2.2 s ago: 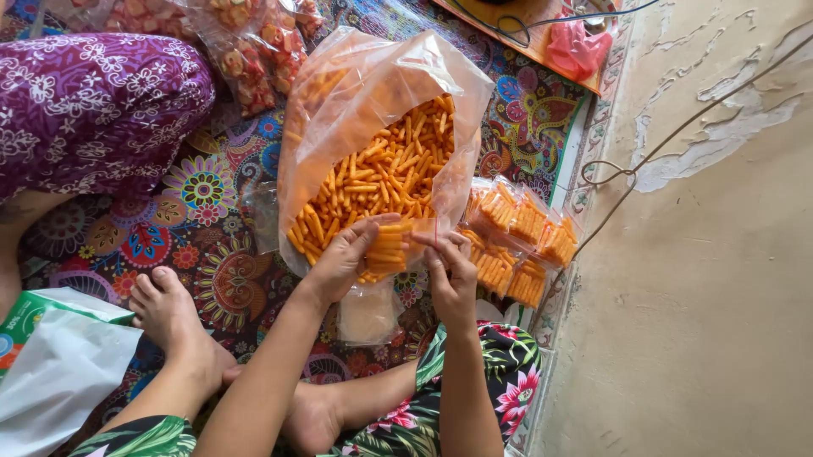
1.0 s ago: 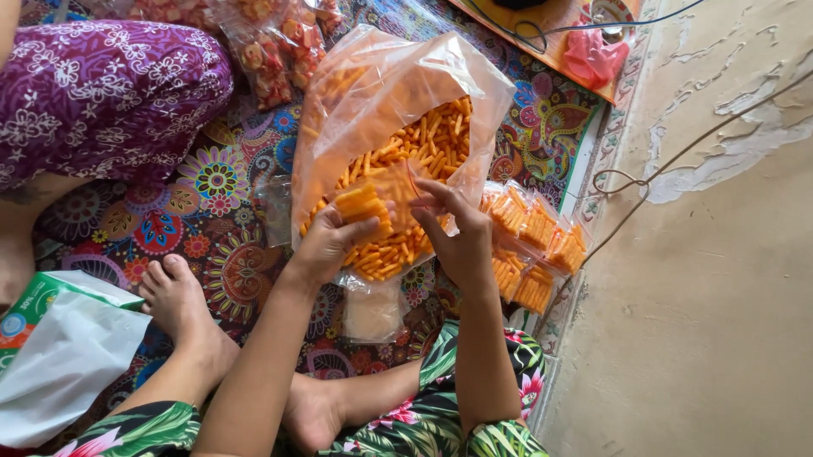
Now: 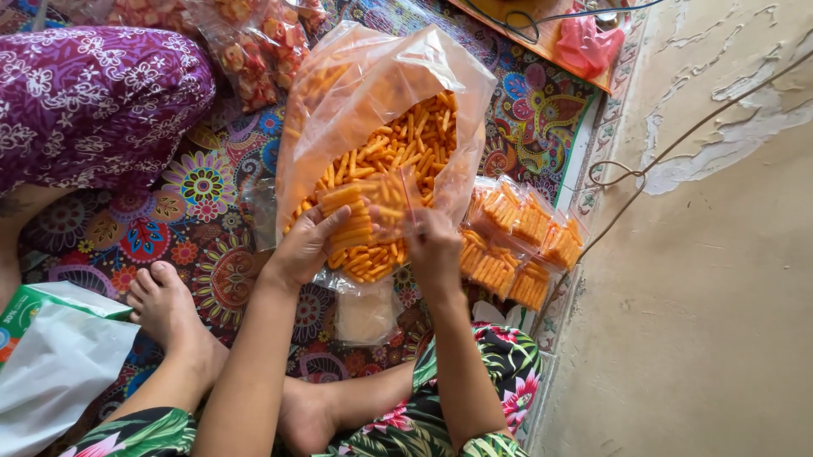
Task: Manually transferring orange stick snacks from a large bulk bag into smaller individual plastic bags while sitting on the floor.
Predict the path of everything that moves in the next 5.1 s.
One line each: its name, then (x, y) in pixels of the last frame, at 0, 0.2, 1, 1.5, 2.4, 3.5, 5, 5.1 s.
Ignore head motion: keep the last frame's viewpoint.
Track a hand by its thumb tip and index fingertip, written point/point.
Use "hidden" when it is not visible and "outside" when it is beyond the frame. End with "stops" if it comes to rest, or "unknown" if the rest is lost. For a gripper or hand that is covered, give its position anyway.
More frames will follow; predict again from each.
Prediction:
small clear zip bag of orange sticks: (368, 209) (376, 221) (390, 244) (391, 242) (386, 243) (351, 224) (371, 229) (372, 232)
orange snack stick: hidden (445, 208) (426, 239) (408, 233) hidden hidden hidden hidden
left hand: (346, 209)/(357, 196) (352, 217)/(363, 205) (369, 240)/(381, 225) (372, 241)/(381, 226) (381, 244)/(388, 232) (331, 215)/(342, 204) (350, 223)/(359, 212) (355, 227)/(364, 216)
right hand: (404, 217)/(406, 219) (459, 219)/(464, 214) (442, 242)/(446, 239) (425, 234)/(427, 235) (401, 236)/(415, 237) (437, 221)/(423, 196) (405, 228)/(405, 223) (399, 232)/(400, 226)

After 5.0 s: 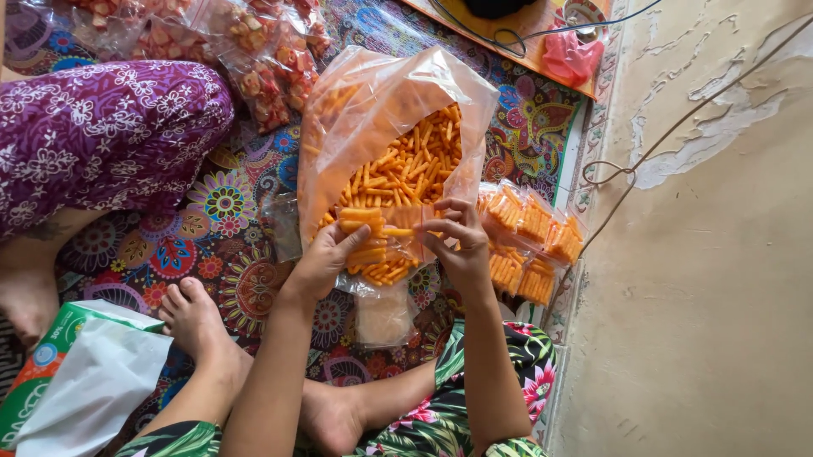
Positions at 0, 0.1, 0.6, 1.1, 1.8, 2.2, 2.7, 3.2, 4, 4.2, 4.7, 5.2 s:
small clear zip bag of orange sticks: (384, 235) (385, 237) (383, 240) (387, 233) (380, 221) (373, 212) (377, 213) (386, 218) (392, 227) stops
orange snack stick: hidden hidden hidden hidden hidden hidden (457, 217) (419, 226) (395, 228) stops
left hand: (362, 230)/(369, 219) (366, 233)/(374, 223) (378, 239)/(382, 224) (374, 240)/(375, 216) (359, 221)/(356, 201) (354, 215)/(347, 193) (355, 217)/(348, 195) (362, 221)/(356, 197) (382, 237)/(375, 206) (383, 238)/(377, 204) (374, 229)/(370, 198) (378, 232)/(376, 203)
right hand: (417, 231)/(418, 227) (412, 236)/(412, 229) (398, 240)/(402, 236) (421, 227)/(409, 227) (433, 213)/(398, 211) (350, 243)/(359, 241) (473, 226)/(477, 221) (437, 230)/(440, 224) (417, 233)/(419, 226) (415, 237)/(413, 226) (416, 231)/(414, 220) (411, 234)/(414, 233)

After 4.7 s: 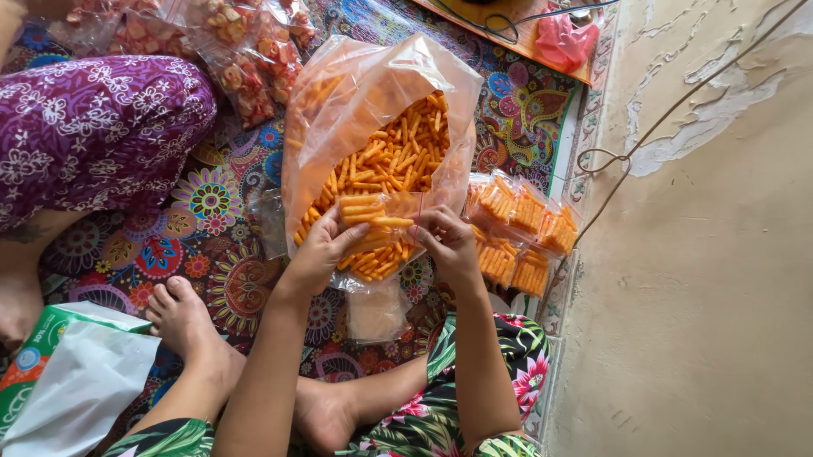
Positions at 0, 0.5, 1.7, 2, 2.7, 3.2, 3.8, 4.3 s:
small clear zip bag of orange sticks: (380, 220) (383, 223) (356, 193) (352, 191) (367, 204) (376, 218) stops
orange snack stick: hidden hidden hidden hidden (444, 210) (404, 226) (393, 233) (388, 236)
left hand: (366, 226)/(362, 195) (370, 229)/(368, 200) (341, 208)/(329, 180) (335, 208)/(321, 176) (345, 214)/(335, 183) (358, 225)/(352, 192) (367, 229)/(361, 193) (366, 235)/(361, 200)
right hand: (407, 227)/(406, 216) (402, 231)/(406, 230) (384, 224)/(384, 227) (325, 254)/(331, 233) (467, 217)/(470, 207) (427, 230)/(429, 223) (414, 234)/(417, 228) (407, 236)/(409, 230)

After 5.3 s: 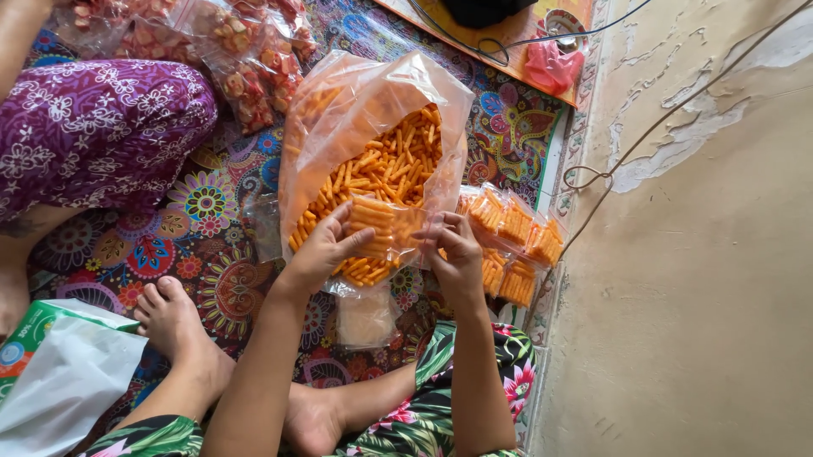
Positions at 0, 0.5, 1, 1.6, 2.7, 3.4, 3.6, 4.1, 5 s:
small clear zip bag of orange sticks: (385, 230) (373, 217) (346, 200) (343, 203) (369, 214) (379, 219) (374, 220) stops
pair of orange snack sticks: hidden hidden hidden hidden (414, 217) (402, 204) (392, 209) stops
left hand: (370, 232)/(363, 200) (360, 222)/(356, 200) (328, 213)/(325, 192) (327, 214)/(324, 195) (347, 222)/(349, 205) (360, 228)/(365, 216) (359, 227)/(363, 214) (361, 227)/(364, 210) (368, 235)/(370, 214)
right hand: (419, 241)/(414, 236) (414, 232)/(401, 223) (368, 222)/(364, 208) (373, 203)/(372, 210) (432, 225)/(438, 213) (418, 210)/(423, 201) (402, 227)/(402, 210) (404, 228)/(411, 224) (402, 235)/(406, 234)

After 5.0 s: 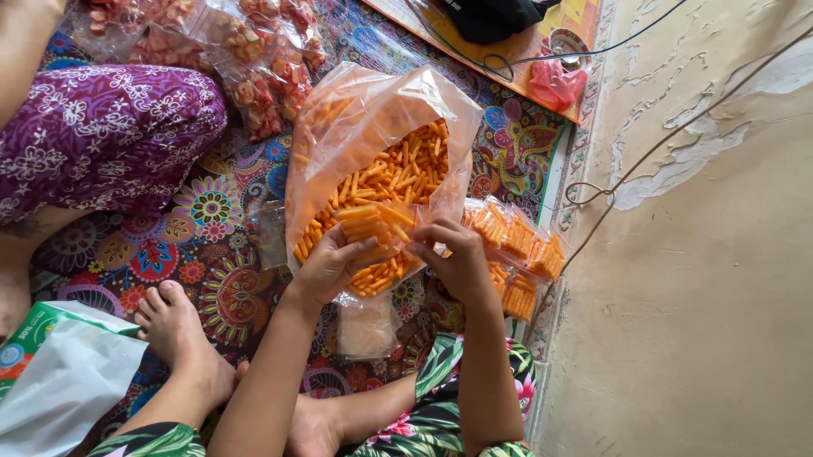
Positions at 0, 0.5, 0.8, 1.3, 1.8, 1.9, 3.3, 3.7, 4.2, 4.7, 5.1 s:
small clear zip bag of orange sticks: (376, 230) (379, 232) (379, 231) (380, 237) (384, 237) (383, 235) (376, 232) (354, 209) (334, 203) (352, 210) (368, 221)
pair of orange snack sticks: (396, 222) (400, 225) (397, 226) (397, 233) (402, 226) (400, 224) (394, 227) (363, 205) (344, 195) (360, 206) (380, 218)
left hand: (372, 243)/(374, 221) (373, 246)/(377, 221) (372, 248)/(375, 223) (372, 249)/(374, 221) (382, 253)/(386, 228) (375, 250)/(381, 226) (365, 243)/(375, 222) (333, 223)/(338, 198) (312, 218)/(318, 196) (330, 226)/(339, 208) (348, 235)/(358, 214)
right hand: (405, 244)/(410, 243) (418, 229)/(418, 229) (415, 234)/(416, 234) (401, 253)/(409, 250) (404, 230)/(422, 235) (416, 224)/(420, 226) (415, 233)/(421, 243) (417, 207)/(426, 169) (369, 246)/(364, 235) (440, 204)/(439, 203) (427, 212)/(429, 210)

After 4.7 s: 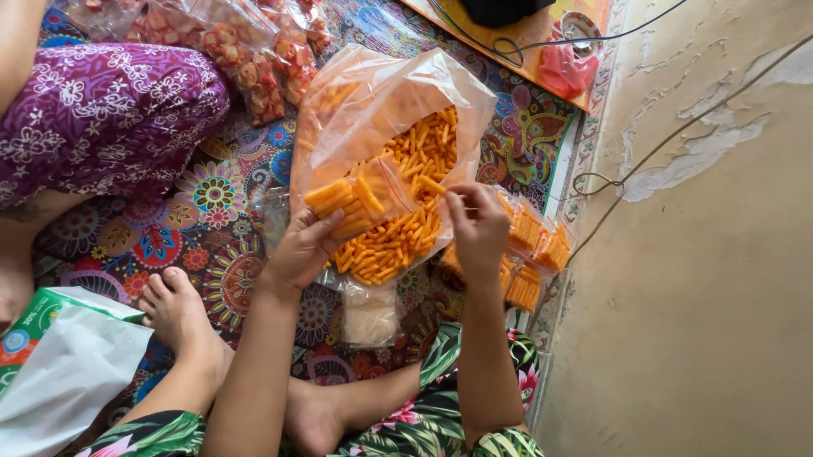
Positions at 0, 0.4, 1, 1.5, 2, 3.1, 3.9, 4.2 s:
small clear zip bag of orange sticks: (360, 199) (377, 211) (384, 211) (361, 196) (365, 196) (378, 215) stops
pair of orange snack sticks: (368, 196) (388, 208) (397, 208) (370, 189) (374, 194) (392, 210) stops
left hand: (338, 216)/(347, 197) (356, 225)/(366, 204) (367, 228)/(377, 207) (339, 214)/(345, 192) (343, 215)/(350, 192) (359, 229)/(368, 207) stops
right hand: (450, 195)/(449, 193) (438, 203)/(439, 201) (416, 217)/(421, 215) (394, 238)/(402, 230) (398, 241)/(398, 229) (441, 210)/(439, 199) (420, 208)/(418, 203) (426, 208)/(425, 205)

